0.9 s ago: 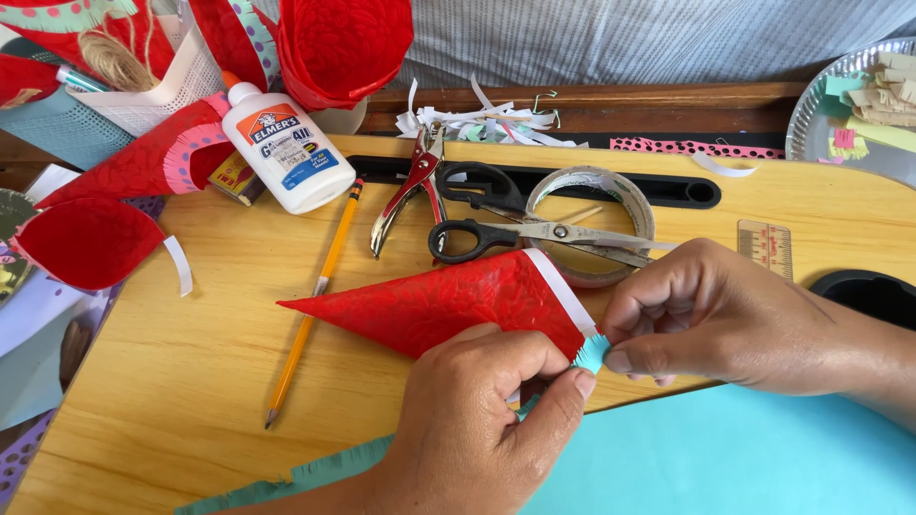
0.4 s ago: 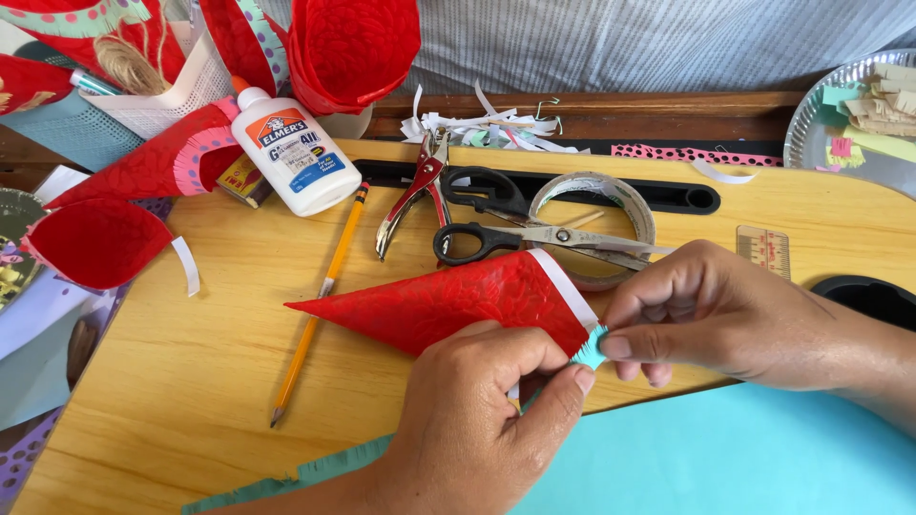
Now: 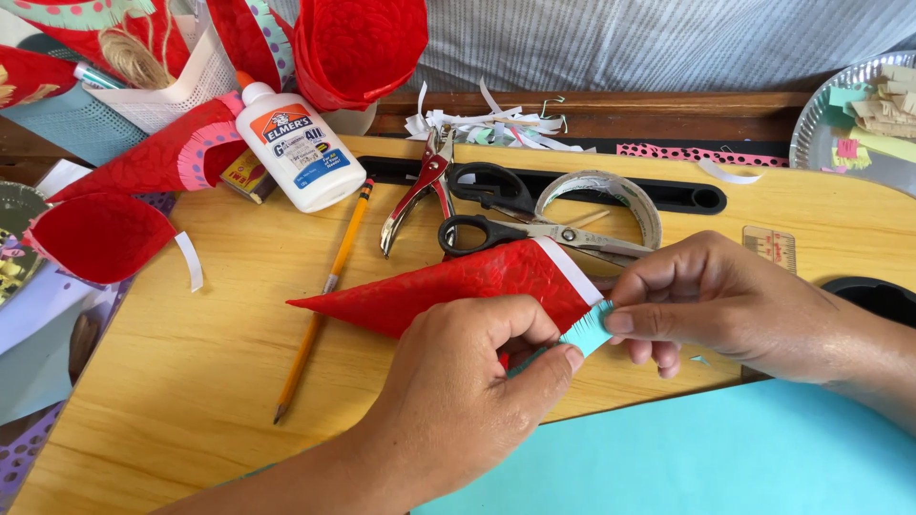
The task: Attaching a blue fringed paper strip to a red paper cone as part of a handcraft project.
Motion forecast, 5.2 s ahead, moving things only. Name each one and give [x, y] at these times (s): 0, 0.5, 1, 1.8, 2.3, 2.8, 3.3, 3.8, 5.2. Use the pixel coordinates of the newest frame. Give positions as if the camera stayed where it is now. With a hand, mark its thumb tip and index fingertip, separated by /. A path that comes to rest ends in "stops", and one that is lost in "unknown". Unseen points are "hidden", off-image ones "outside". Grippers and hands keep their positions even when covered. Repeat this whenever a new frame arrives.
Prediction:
red paper cone with white rim: [472, 285] [472, 284] [474, 286] [476, 281] [480, 279] [574, 244] [888, 401] [683, 446] [669, 463]
blue fringed paper strip: [587, 333] [586, 334] [580, 333] [583, 329] [574, 337] [572, 328] outside [755, 394] [716, 372]
left hand: [575, 353]/[556, 375] [568, 358]/[550, 376] [567, 362]/[543, 381] [555, 361]/[539, 375] [542, 358]/[523, 374] [539, 299]/[515, 313] [542, 78]/[580, 102] [608, 309]/[599, 304] [593, 259]/[605, 344]
right hand: [611, 325]/[615, 352] [614, 310]/[628, 350] [587, 350]/[614, 379] [578, 360]/[571, 368] [573, 355]/[572, 366] [649, 240]/[630, 203] [769, 191]/[781, 137] [648, 342]/[635, 304] [646, 336]/[652, 356]

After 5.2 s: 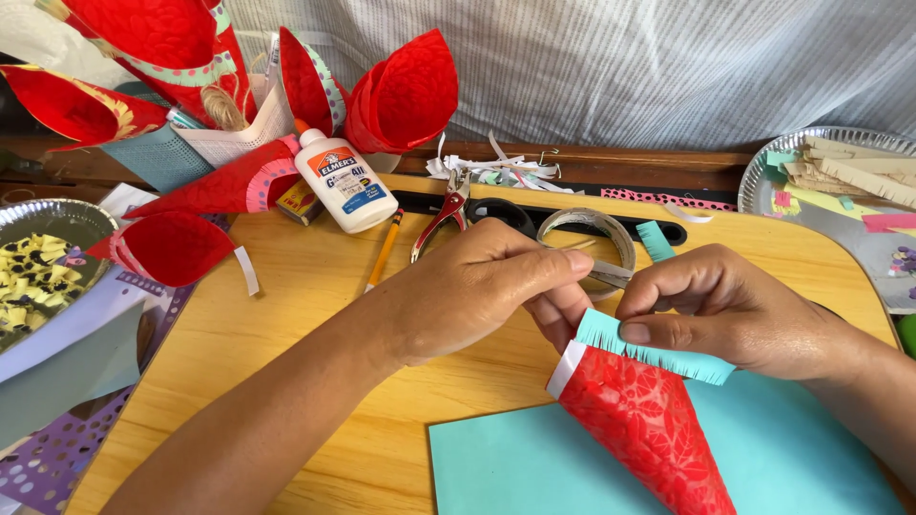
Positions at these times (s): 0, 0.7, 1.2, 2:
blue fringed paper strip: [680, 362] [670, 358] [671, 389] [614, 370]
left hand: [589, 264]/[596, 330] [558, 304]/[552, 334] [600, 351]/[584, 364] [594, 355]/[588, 360]
right hand: [627, 334]/[632, 352] [637, 326]/[654, 354] [622, 364]/[624, 378] [627, 372]/[626, 364]

